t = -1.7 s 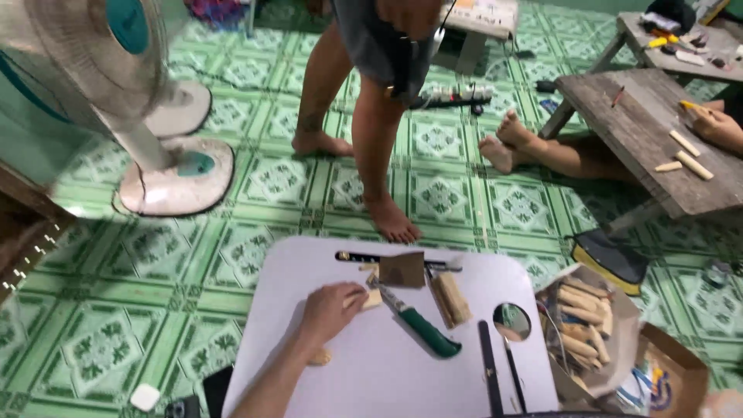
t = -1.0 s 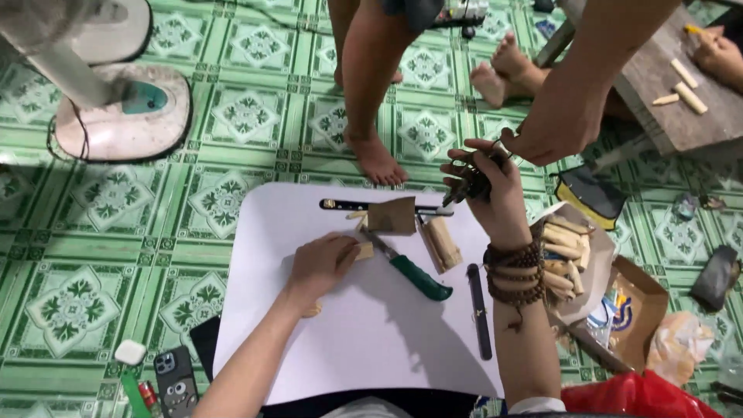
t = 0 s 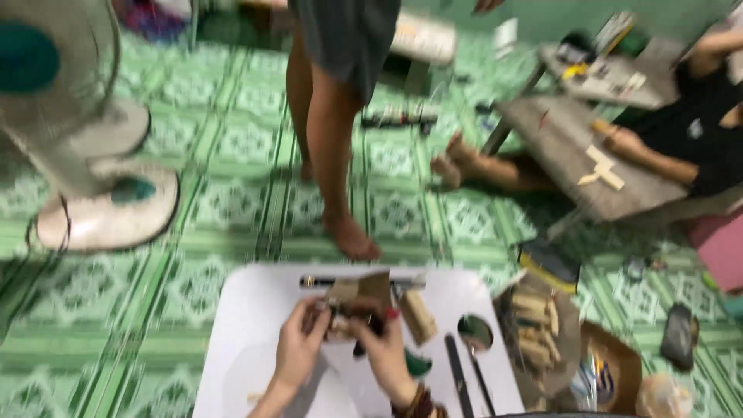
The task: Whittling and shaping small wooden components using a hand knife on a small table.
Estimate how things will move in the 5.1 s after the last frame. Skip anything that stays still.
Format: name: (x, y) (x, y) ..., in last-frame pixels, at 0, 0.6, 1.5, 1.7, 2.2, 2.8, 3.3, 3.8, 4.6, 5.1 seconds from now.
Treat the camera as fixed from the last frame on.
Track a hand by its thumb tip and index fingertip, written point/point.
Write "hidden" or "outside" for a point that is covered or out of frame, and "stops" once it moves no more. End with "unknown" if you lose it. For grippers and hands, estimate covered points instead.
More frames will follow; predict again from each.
bunch of keys with red fob: (354, 317) (368, 326) (382, 327) (383, 324) (332, 332) outside outside outside stops
green-handled knife: (412, 363) (412, 363) (412, 363) (412, 363) (412, 363) (412, 363) (366, 338) (380, 332) (381, 325) (360, 334)
left hand: (327, 313)/(328, 304) (343, 327)/(347, 313) (352, 335)/(354, 327) (348, 335)/(346, 330) (305, 322)/(305, 313) (101, 411)/(118, 406) outside outside (346, 324)/(341, 309) (354, 336)/(354, 304)
right hand: (352, 320)/(353, 308) (346, 325)/(354, 310) (357, 328)/(366, 318) (358, 327)/(367, 316) (324, 348)/(329, 315) (210, 412)/(200, 382) (374, 342)/(372, 323) (390, 350)/(395, 328) (385, 348)/(389, 330) (364, 353)/(368, 334)

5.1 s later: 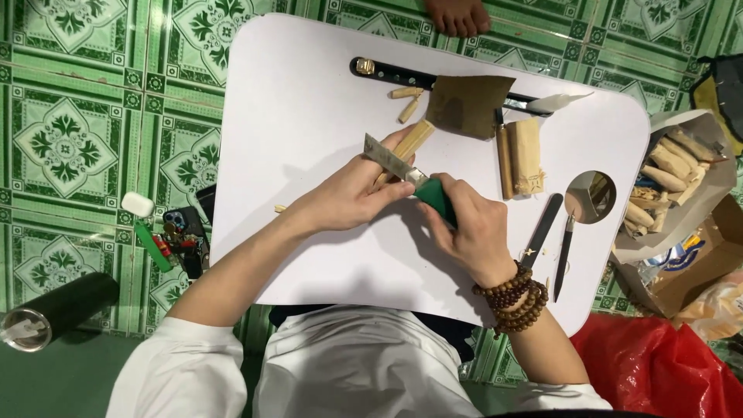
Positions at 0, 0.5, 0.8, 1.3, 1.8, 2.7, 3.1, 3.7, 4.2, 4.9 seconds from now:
green-handled knife: (421, 185) (433, 172) (449, 166) (460, 162) (433, 177) (459, 165) (431, 184) (480, 160) (462, 165) (426, 185)
flat tapered wooden piece: (404, 150) (399, 153) (392, 153) (398, 145) (404, 140) (397, 151) (394, 152) (395, 147) (408, 142) (405, 132)
left hand: (413, 187)/(424, 135) (425, 174)/(412, 158) (430, 164)/(407, 162) (401, 159)/(414, 132) (421, 170)/(421, 102) (404, 164)/(411, 135) (411, 188)/(404, 128) (398, 157)/(408, 140) (393, 157)/(417, 132) (400, 177)/(412, 107)
right hand: (420, 203)/(433, 179) (431, 191)/(451, 167) (447, 179)/(473, 159) (452, 183)/(472, 164) (430, 194)/(451, 173) (453, 184)/(473, 164) (432, 201)/(446, 177) (467, 179)/(490, 158) (453, 183)/(473, 161) (424, 205)/(440, 179)

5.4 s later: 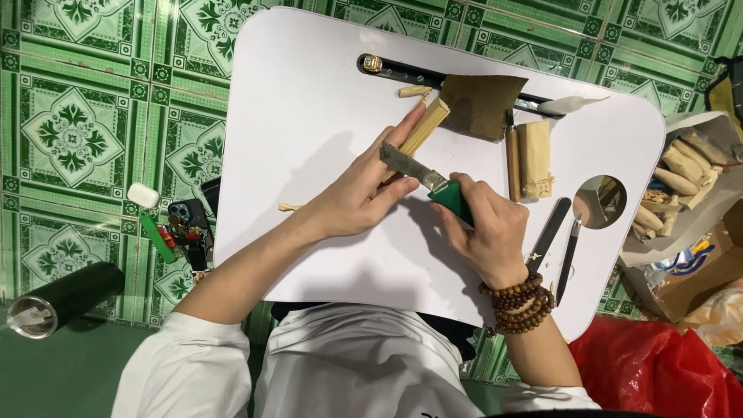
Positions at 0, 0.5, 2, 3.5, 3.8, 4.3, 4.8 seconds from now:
green-handled knife: (438, 185) (447, 175) (443, 177) (440, 180) (457, 169) (436, 178) (461, 164)
flat tapered wooden piece: (418, 135) (408, 147) (404, 153) (399, 161) (402, 161) (405, 146) (395, 156)
left hand: (418, 174)/(426, 99) (429, 167)/(424, 133) (432, 181)/(415, 142) (428, 176)/(409, 170) (426, 176)/(415, 170) (433, 177)/(421, 128) (427, 174)/(403, 157)
right hand: (437, 202)/(451, 177) (443, 193)/(464, 169) (444, 196)/(462, 170) (442, 196)/(461, 171) (448, 191)/(467, 165) (436, 197)/(455, 174) (449, 185)/(474, 164)

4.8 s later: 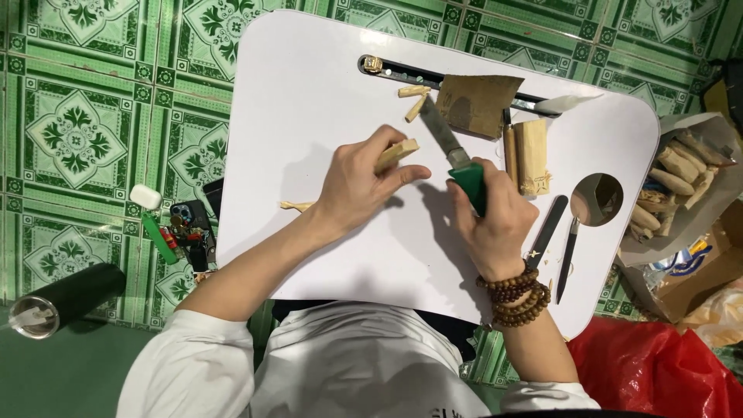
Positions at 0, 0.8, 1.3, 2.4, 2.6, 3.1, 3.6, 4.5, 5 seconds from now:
green-handled knife: (460, 163) (432, 184) (436, 182) (460, 169) (460, 170) (454, 171) (430, 179) (452, 170) (479, 155)
flat tapered wooden piece: (395, 154) (398, 155) (398, 157) (394, 146) (396, 145) (404, 145) (411, 142) (398, 149) (410, 130)
left hand: (426, 171)/(403, 155) (421, 183)/(417, 132) (421, 186)/(417, 136) (408, 157)/(413, 120) (404, 149)/(419, 123) (406, 154)/(424, 128) (422, 177)/(424, 114) (438, 177)/(427, 139) (396, 151)/(418, 120)
right hand: (448, 183)/(472, 162) (430, 201)/(445, 174) (435, 197)/(451, 172) (450, 186)/(471, 162) (447, 187)/(468, 163) (445, 188)/(464, 163) (431, 196)/(447, 172) (454, 185)/(481, 167) (465, 176)/(479, 163)

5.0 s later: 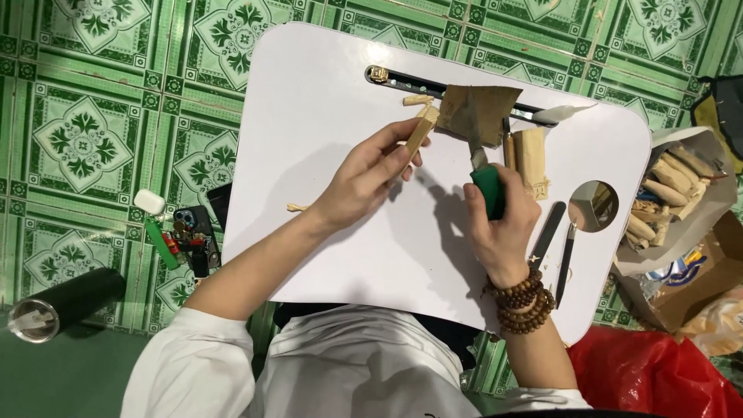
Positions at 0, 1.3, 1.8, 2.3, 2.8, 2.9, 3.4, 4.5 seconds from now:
green-handled knife: (481, 163) (449, 173) (434, 189) (471, 167) (435, 188) (435, 190) (440, 186) (432, 189)
flat tapered wooden piece: (416, 137) (424, 158) (422, 153) (415, 166) (420, 147) (421, 148) (418, 152) (414, 141)
left hand: (402, 157)/(423, 128) (413, 181)/(425, 148) (421, 189)/(424, 133) (430, 187)/(422, 149) (426, 190)/(423, 122) (425, 192)/(422, 123) (424, 189)/(419, 137) (421, 191)/(416, 119)
right hand: (467, 183)/(481, 171) (446, 193)/(460, 165) (434, 207)/(446, 175) (462, 190)/(481, 158) (436, 206)/(445, 172) (437, 208)/(444, 174) (441, 205)/(453, 170) (432, 208)/(440, 174)

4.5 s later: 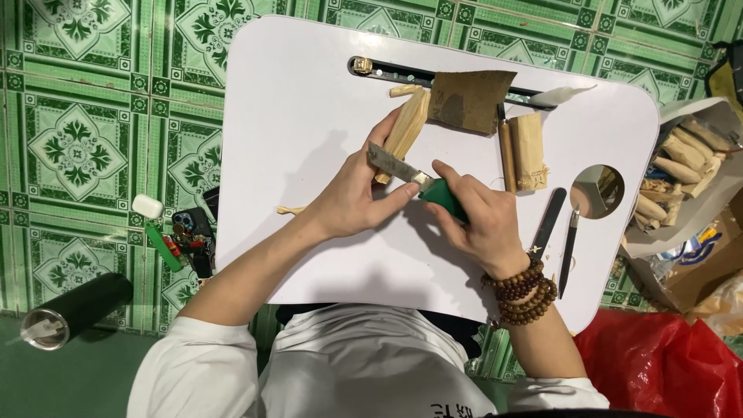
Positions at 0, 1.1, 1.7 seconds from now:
green-handled knife: (425, 182) (474, 157) (458, 160)
flat tapered wooden piece: (403, 134) (403, 158) (403, 139)
left hand: (412, 186)/(403, 110) (420, 177)/(405, 136) (403, 159)/(403, 129)
right hand: (425, 202)/(433, 167) (465, 178)/(485, 141) (454, 180)/(471, 146)

